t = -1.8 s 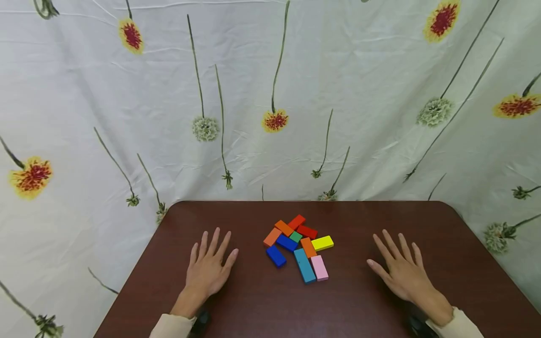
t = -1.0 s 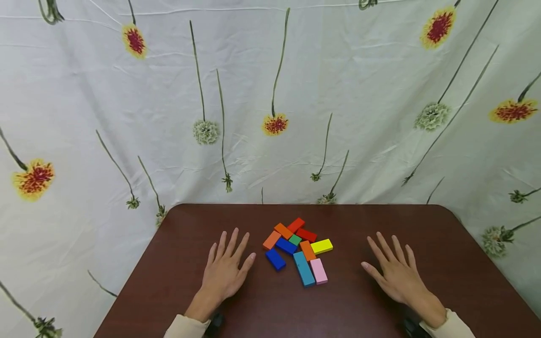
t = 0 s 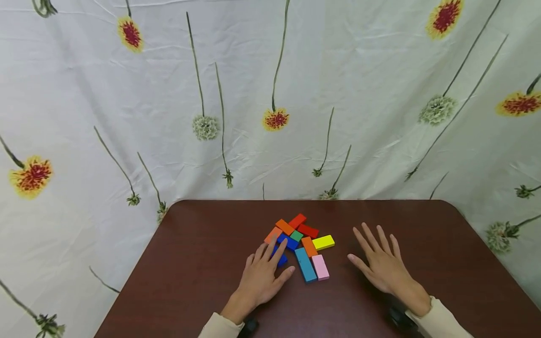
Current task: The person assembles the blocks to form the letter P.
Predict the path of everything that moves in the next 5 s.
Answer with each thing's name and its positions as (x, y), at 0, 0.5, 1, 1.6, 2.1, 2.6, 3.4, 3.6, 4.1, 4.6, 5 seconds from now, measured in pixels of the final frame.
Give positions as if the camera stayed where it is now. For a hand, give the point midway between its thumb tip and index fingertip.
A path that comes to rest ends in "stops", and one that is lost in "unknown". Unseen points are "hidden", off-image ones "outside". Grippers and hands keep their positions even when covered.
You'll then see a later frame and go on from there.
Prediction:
long light blue block: (305, 265) (305, 265) (305, 265) (305, 265) (305, 265) (305, 265) (306, 266) (306, 270) (304, 276) (302, 283) (295, 291)
left hand: (279, 253) (293, 257) (297, 262) (298, 265) (299, 267) (298, 270) (299, 269) (299, 274) (297, 279) (293, 286) (287, 293)

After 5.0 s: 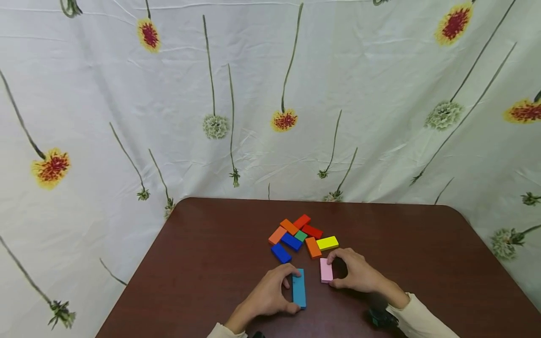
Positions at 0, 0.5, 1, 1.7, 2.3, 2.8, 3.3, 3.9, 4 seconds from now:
long light blue block: (299, 288) (296, 306) (294, 325) stops
pink block: (326, 270) (328, 269) (327, 269) (327, 269) (322, 271) (309, 279) (300, 287) (298, 290) (297, 290)
left hand: (290, 291) (289, 308) (286, 329) stops
right hand: (318, 273) (319, 272) (319, 272) (318, 271) (313, 273) (301, 281) (292, 287) (289, 291) (289, 292)

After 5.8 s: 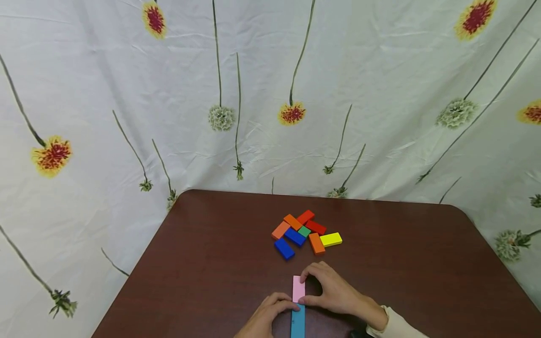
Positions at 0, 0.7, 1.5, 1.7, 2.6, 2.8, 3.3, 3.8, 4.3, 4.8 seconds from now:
orange block: (317, 243) (317, 243) (317, 243) (317, 243) (316, 243) (316, 244) (316, 246) (315, 247) (307, 254) (302, 261)
right hand: (289, 291) (289, 291) (289, 289) (293, 281) (303, 244) (303, 246) (304, 249) (305, 250) (296, 256) (291, 263)

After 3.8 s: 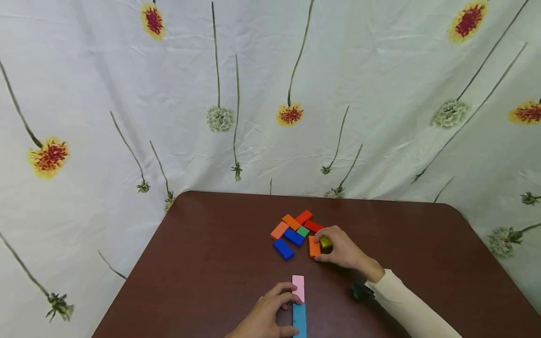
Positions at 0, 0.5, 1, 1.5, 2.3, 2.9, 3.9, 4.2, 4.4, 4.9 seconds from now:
orange block: (314, 247) (306, 254) (301, 261) (299, 263) (298, 265) (299, 270) stops
right hand: (304, 250) (295, 256) (291, 263) (288, 266) (286, 266) (287, 271) (291, 267) (306, 249) (315, 241) (319, 240)

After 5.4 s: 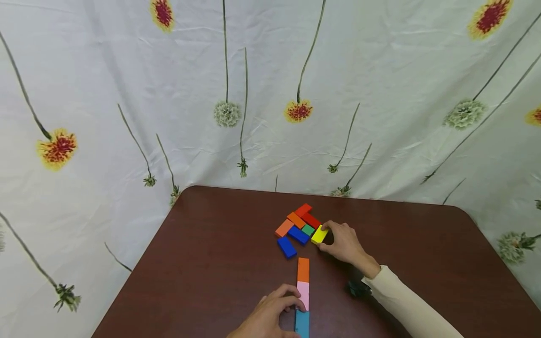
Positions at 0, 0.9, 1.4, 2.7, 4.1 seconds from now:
yellow block: (320, 235) (302, 234) (304, 240) (305, 246) (304, 248)
right hand: (310, 236) (293, 236) (294, 242) (294, 245) (291, 245)

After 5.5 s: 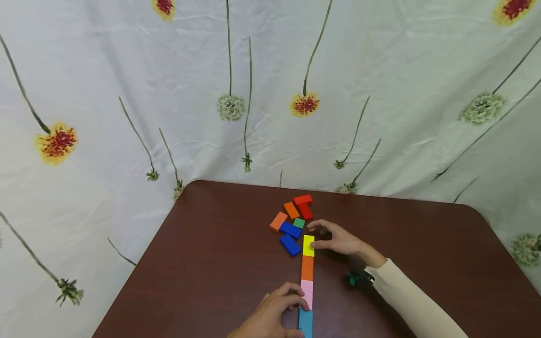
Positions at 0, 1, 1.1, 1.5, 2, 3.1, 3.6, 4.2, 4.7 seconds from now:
red block: (305, 211) (305, 212) (305, 212) (307, 213) (309, 220) (310, 225) stops
right hand: (298, 235) (296, 210) (295, 210) (297, 213) (298, 220) (298, 225) stops

